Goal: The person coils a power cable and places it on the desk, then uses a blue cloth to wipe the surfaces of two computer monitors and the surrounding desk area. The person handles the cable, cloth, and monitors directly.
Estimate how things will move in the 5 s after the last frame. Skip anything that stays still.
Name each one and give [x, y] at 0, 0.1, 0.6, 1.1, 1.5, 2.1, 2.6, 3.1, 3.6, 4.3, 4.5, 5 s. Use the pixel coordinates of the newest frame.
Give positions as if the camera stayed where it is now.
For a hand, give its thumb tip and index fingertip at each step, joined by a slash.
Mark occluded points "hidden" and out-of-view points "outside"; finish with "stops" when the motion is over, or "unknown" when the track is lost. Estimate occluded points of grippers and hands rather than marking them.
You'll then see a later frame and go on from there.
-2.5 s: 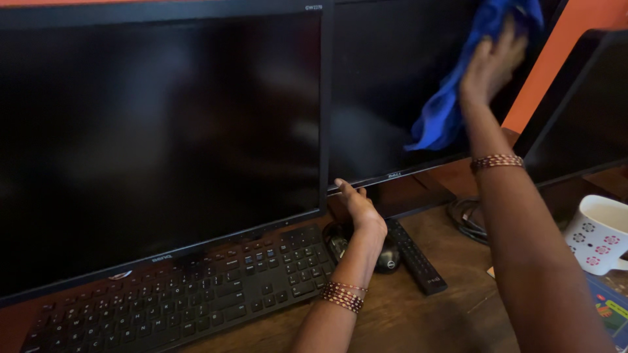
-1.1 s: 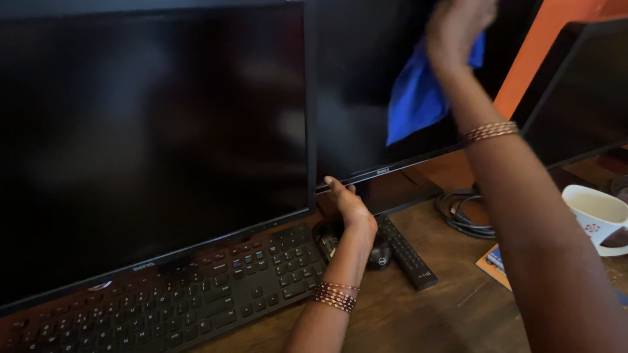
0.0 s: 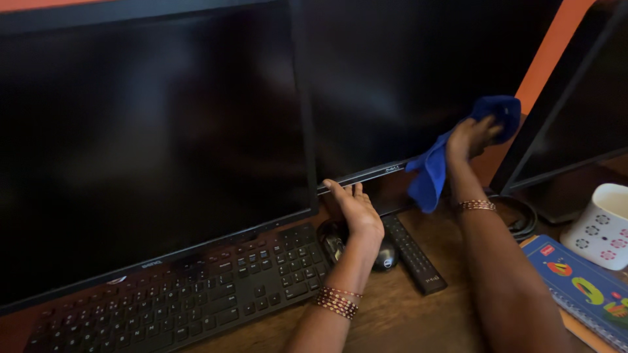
blue cloth: [455, 142] [454, 139] [361, 157] [365, 150] [437, 116] [393, 120] [363, 161] [437, 115] [426, 117] [361, 162] [362, 151] [435, 121]
left hand: [326, 183]/[340, 185] [327, 184]/[331, 185] [322, 190]/[332, 184] [327, 187]/[330, 184] [333, 183]/[329, 189] [327, 189]/[332, 185] [329, 188]/[337, 179] [346, 183]/[330, 191] [341, 186]/[330, 190] [328, 192]/[335, 185] stops
right hand: [473, 121]/[493, 113] [472, 117]/[489, 104] [333, 168]/[326, 160] [340, 159]/[339, 152] [425, 110]/[432, 90] [373, 128]/[373, 112] [326, 176]/[325, 173] [432, 96]/[451, 73] [422, 89]/[449, 71] [322, 175]/[322, 171] [335, 162]/[340, 156] [423, 109]/[437, 86]

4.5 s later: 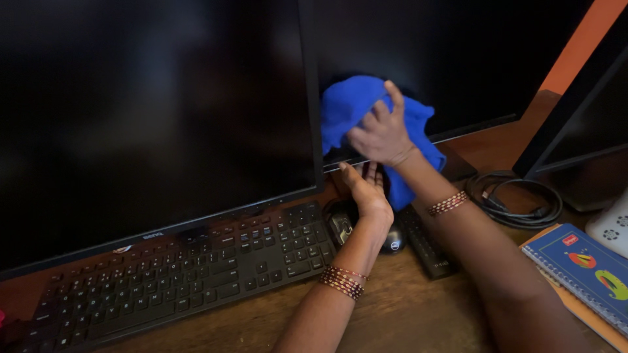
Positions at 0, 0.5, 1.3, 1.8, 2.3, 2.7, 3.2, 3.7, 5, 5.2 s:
blue cloth: [378, 123] [462, 90] [484, 138] [460, 153] [402, 160] [378, 156] [373, 150] [367, 146] [469, 98] [424, 97]
left hand: [340, 166]/[347, 160] [343, 162]/[342, 162] [344, 164]/[344, 164] [346, 166]/[352, 165] [343, 162]/[367, 164] [334, 164]/[357, 157] [330, 166]/[361, 148] [328, 165]/[359, 143] [334, 160]/[338, 167] [332, 161]/[341, 162]
right hand: [348, 134]/[354, 128] [449, 76]/[468, 50] [499, 105]/[513, 109] [479, 125]/[496, 127] [413, 135]/[442, 134] [373, 144]/[399, 138] [358, 148]/[381, 138] [351, 150]/[377, 122] [444, 86]/[491, 64] [385, 117]/[394, 88]

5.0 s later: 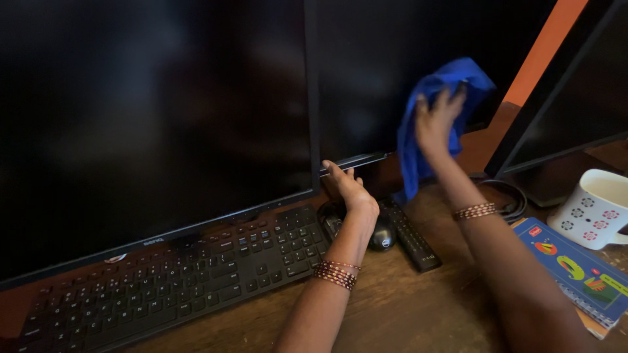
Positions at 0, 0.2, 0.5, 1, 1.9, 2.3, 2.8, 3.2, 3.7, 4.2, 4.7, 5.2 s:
blue cloth: [440, 108] [403, 106] [370, 125] [397, 109] [441, 109] [397, 111] [368, 132] [423, 108] [395, 53] [356, 69] [373, 118] [398, 168]
left hand: [325, 162]/[326, 170] [323, 164]/[329, 166] [324, 168]/[341, 150] [328, 164]/[332, 166] [329, 165]/[333, 170] [328, 166]/[331, 168] [327, 166]/[343, 154] [324, 162]/[327, 173] [326, 166]/[333, 171] [328, 171]/[333, 165] [360, 169]/[335, 169] [381, 220]/[354, 194]
right hand: [419, 97]/[456, 78] [369, 124]/[377, 98] [327, 170]/[325, 163] [371, 126]/[377, 103] [426, 93]/[456, 69] [370, 123]/[373, 100] [330, 170]/[329, 156] [404, 104]/[431, 74] [364, 55]/[379, 20] [266, 100]/[264, 62] [327, 164]/[319, 158] [378, 190]/[366, 181]

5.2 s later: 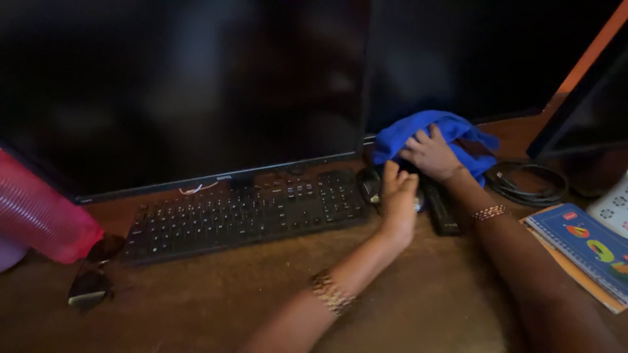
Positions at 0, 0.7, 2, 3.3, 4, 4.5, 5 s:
blue cloth: [432, 139] [428, 79] [357, 181] [354, 178] [324, 187] [365, 205] [324, 200]
left hand: [413, 174]/[391, 153] [282, 162]/[284, 164] [304, 158]/[326, 163] [334, 154]/[347, 156] [317, 165]/[326, 172] [337, 184]/[327, 150] [312, 162]/[311, 154]
right hand: [411, 157]/[401, 149] [431, 74]/[436, 50] [354, 141]/[357, 127] [351, 148]/[357, 140] [330, 161]/[328, 164] [353, 173]/[336, 166] [365, 128]/[358, 114]

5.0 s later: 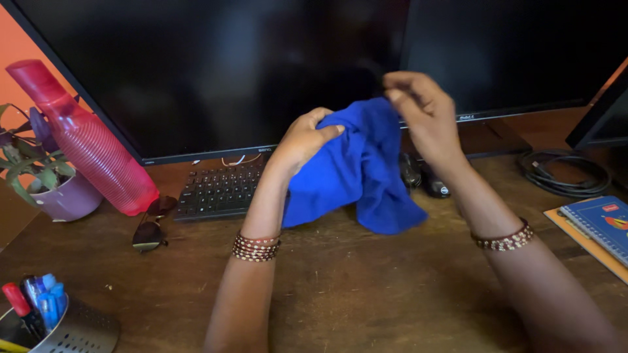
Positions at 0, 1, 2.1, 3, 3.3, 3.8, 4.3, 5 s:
blue cloth: [353, 165] [378, 196] [346, 184] [302, 181] [289, 175] [247, 170] [196, 167] [188, 174]
left hand: [343, 128]/[344, 122] [385, 146]/[379, 141] [301, 141]/[297, 148] [248, 140]/[239, 149] [230, 142]/[223, 151] [185, 146]/[183, 153] [132, 150]/[126, 164] [121, 160]/[95, 163]
right hand: [394, 95]/[389, 82] [412, 99]/[412, 110] [382, 121]/[389, 101] [342, 156]/[346, 121] [343, 161]/[341, 131] [341, 162]/[339, 135] stops

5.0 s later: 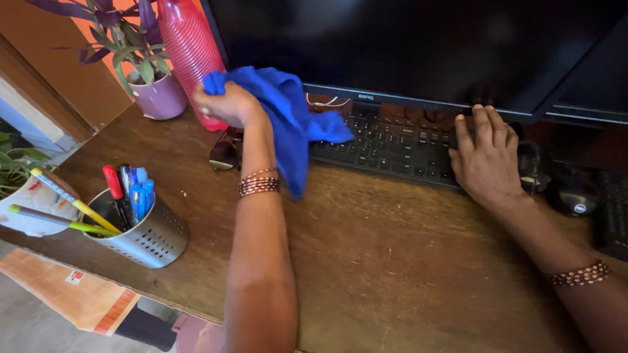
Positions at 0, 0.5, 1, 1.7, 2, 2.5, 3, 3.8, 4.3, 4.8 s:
blue cloth: [280, 113] [262, 113] [276, 114] [308, 121] [320, 126] [350, 135] [380, 145] [400, 148] [424, 152] [467, 158]
left hand: [223, 81]/[200, 77] [245, 78]/[213, 79] [246, 75]/[228, 82] [272, 81]/[271, 94] [286, 87]/[282, 102] [317, 88]/[314, 103] [350, 97]/[344, 104] [378, 103]/[368, 109] [403, 108]/[395, 112] [449, 115]/[437, 120]
right hand: [451, 151]/[462, 119] [450, 154]/[455, 122] [450, 153]/[454, 122] [452, 154]/[456, 119] [461, 147]/[465, 114] [528, 121]/[543, 106] [551, 111]/[561, 103] [542, 115]/[546, 102] [541, 114]/[549, 100] [540, 115]/[545, 105]

